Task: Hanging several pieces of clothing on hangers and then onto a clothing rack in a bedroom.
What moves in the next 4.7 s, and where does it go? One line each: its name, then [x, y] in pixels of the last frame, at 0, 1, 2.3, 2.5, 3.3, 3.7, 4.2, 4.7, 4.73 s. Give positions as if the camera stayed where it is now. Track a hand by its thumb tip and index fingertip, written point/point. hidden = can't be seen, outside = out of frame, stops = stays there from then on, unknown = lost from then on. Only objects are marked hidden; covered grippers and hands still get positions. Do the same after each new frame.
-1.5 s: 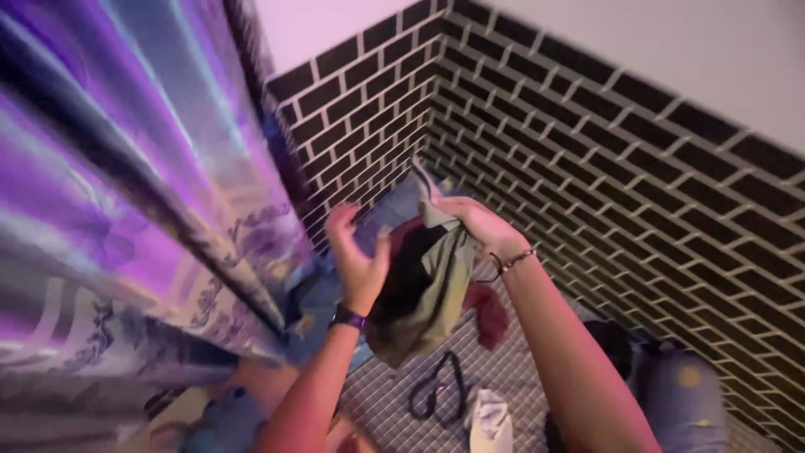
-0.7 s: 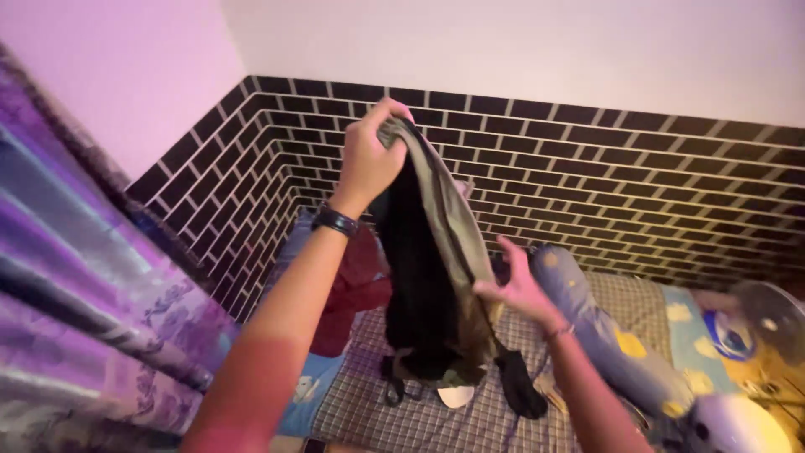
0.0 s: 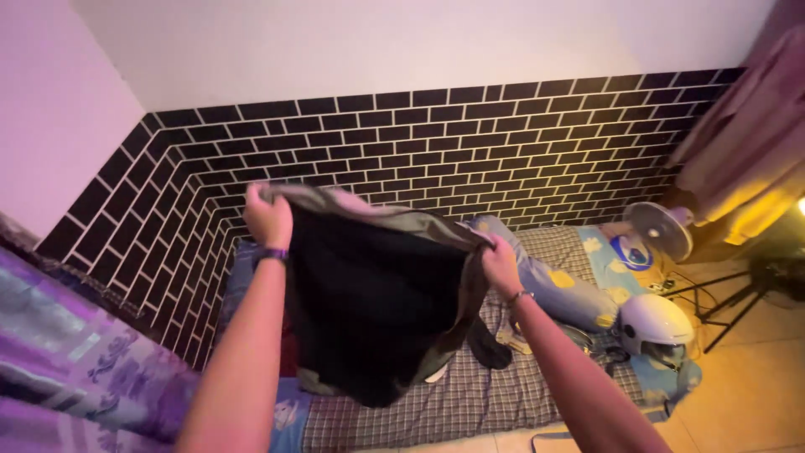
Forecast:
gray jacket with black lining: [377, 296] [512, 351] outside outside outside outside outside outside outside
left hand: [276, 194]/[266, 185] [558, 283]/[591, 249] outside outside outside outside outside outside outside
right hand: [485, 244]/[478, 233] [569, 274]/[571, 254] outside outside outside outside outside outside outside

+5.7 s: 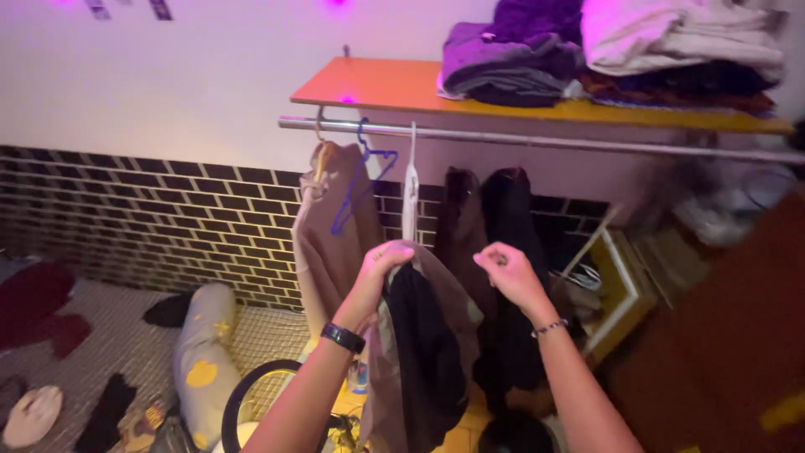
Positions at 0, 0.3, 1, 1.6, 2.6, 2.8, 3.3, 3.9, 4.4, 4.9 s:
gray jacket with black lining: [425, 346] [418, 333] [414, 324] [421, 347] [441, 349] [440, 342] [428, 326] [439, 333] [419, 320] [403, 309]
blue plastic hanger: [362, 182] [362, 182] [373, 179] [410, 208] [485, 338] [480, 319] [491, 290] [501, 276] [485, 255] [454, 242]
left hand: [408, 253]/[415, 254] [407, 253]/[415, 254] [404, 245]/[408, 247] [412, 253]/[407, 267] [456, 231]/[447, 246] [471, 247]/[456, 249] [457, 293]/[467, 281] [467, 256]/[439, 251] [431, 231]/[416, 222] [401, 214]/[392, 213]
right hand: [476, 261]/[480, 268] [400, 180]/[408, 184] [375, 152]/[375, 149] [409, 172]/[408, 163] [459, 315]/[460, 328] [461, 282]/[455, 291] [482, 254]/[469, 263] [491, 241]/[484, 249] [536, 243]/[516, 225] [473, 276]/[488, 277]

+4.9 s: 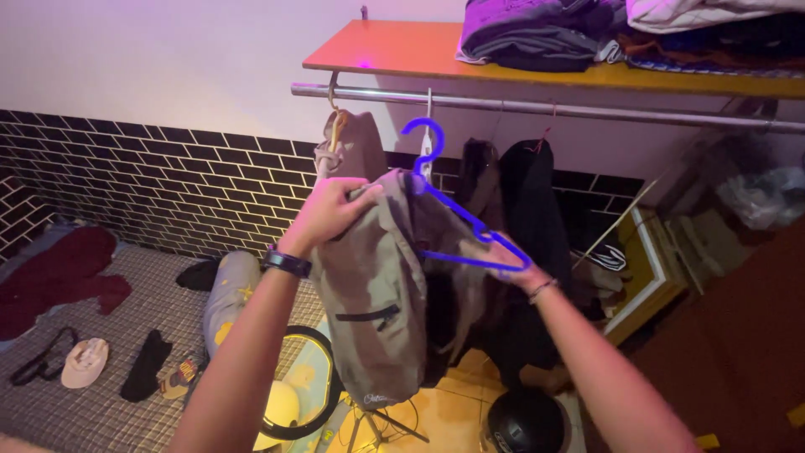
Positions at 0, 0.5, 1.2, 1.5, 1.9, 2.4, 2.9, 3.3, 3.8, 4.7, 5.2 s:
gray jacket with black lining: [390, 287] [439, 280] [487, 325] [478, 326] [481, 331] [487, 390] [485, 416] [478, 421] [478, 400] [491, 424] [499, 422]
blue plastic hanger: [443, 220] [444, 223] [491, 239] [499, 230] [506, 278] [493, 341] [507, 369] [512, 368] [499, 366] [511, 369] [495, 313]
left hand: [381, 192]/[375, 190] [395, 213]/[379, 217] [464, 250]/[444, 249] [469, 255]/[448, 256] [458, 285]/[448, 275] [429, 313]/[429, 293] [502, 349]/[491, 351] [505, 363]/[499, 360] [470, 361]/[477, 347] [469, 386]/[472, 360] [453, 326]/[469, 304]
right hand: [468, 255]/[484, 256] [518, 174]/[526, 179] [542, 236]/[542, 253] [523, 271]/[510, 279] [546, 293]/[557, 287] [544, 359]/[552, 357] [532, 400]/[529, 366] [504, 369]/[504, 361] [502, 366]/[505, 361] [509, 366]/[511, 365] [483, 315]/[488, 320]

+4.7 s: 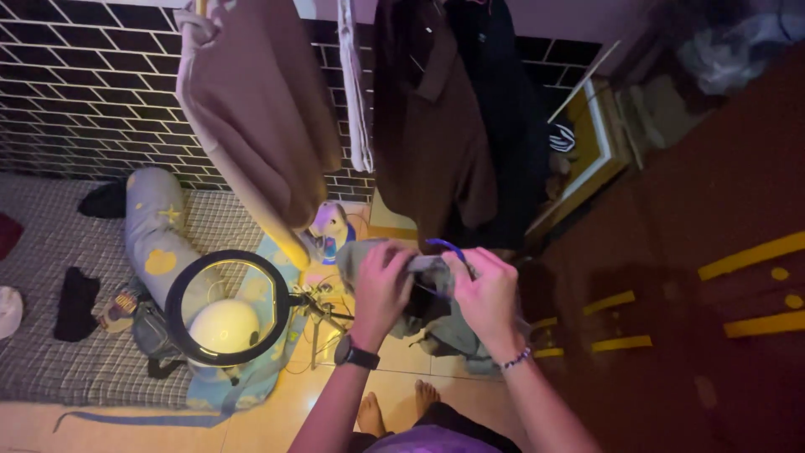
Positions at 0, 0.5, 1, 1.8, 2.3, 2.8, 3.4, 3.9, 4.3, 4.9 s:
gray jacket with black lining: [434, 308] [440, 307] [401, 237] [414, 179] [388, 161] [344, 155] [361, 163] [364, 118] stops
blue plastic hanger: [448, 258] [428, 201] [416, 105] [427, 1] outside outside outside outside hidden hidden
white garment on white hanger: [355, 88] [355, 88] [355, 88] [342, 74] [311, 89] [303, 59] [301, 44] stops
left hand: [411, 278]/[413, 253] [390, 221]/[405, 196] [375, 137]/[387, 105] [348, 13]/[324, 20] [299, 19]/[295, 24] [291, 13]/[284, 20] [312, 44]/[270, 26] [313, 146]/[301, 136] [217, 326]/[237, 323] outside
right hand: [448, 255]/[450, 254] [418, 205]/[425, 211] [426, 237]/[423, 215] [424, 135]/[436, 136] [375, 80]/[386, 81] [350, 60]/[359, 62] [351, 76]/[367, 71] [352, 162]/[358, 145] [321, 266]/[319, 285] [213, 421]/[214, 413]

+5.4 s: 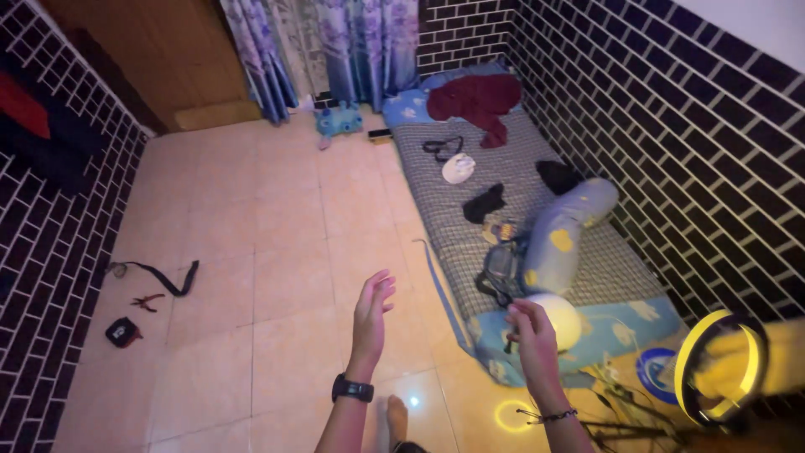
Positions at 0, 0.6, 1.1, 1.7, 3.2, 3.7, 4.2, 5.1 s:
maroon hoodie: [475, 101] [475, 101] [475, 101] [475, 101] [469, 92] [468, 111] [468, 57] [475, 67]
left hand: [382, 285]/[388, 272] [368, 185]/[373, 184] [379, 128]/[384, 134] [382, 15]/[388, 22] [433, 77]/[433, 81] [432, 92]/[431, 96] [444, 40]/[454, 34] outside
right hand: [516, 311]/[512, 303] [463, 206]/[462, 208] [456, 98]/[456, 102] [451, 101]/[450, 107] [440, 107]/[444, 111] [429, 123]/[439, 128] [454, 18]/[455, 20] outside

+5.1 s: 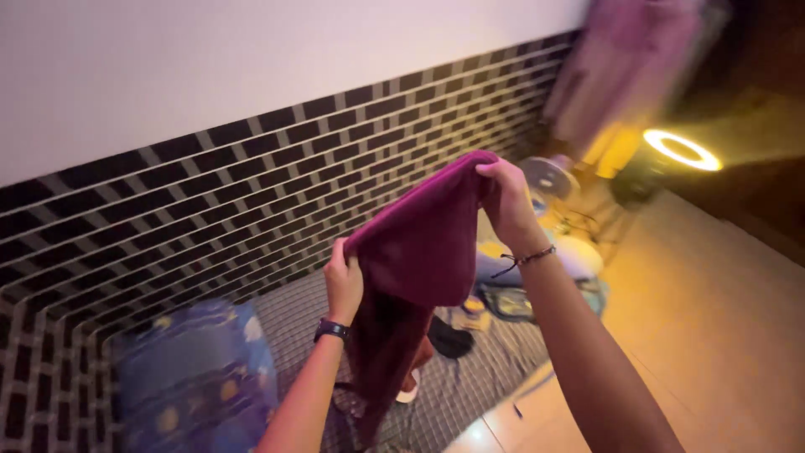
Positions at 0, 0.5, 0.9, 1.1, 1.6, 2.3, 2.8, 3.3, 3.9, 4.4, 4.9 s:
maroon hoodie: [409, 271] [526, 325] [639, 335] [703, 322] outside outside outside outside outside outside outside
left hand: [354, 246]/[353, 238] [544, 266]/[537, 249] [649, 353]/[640, 328] [697, 344]/[695, 334] outside [804, 215]/outside outside outside outside outside outside
right hand: [487, 168]/[472, 164] [728, 251]/[706, 238] outside outside outside outside outside outside outside outside outside

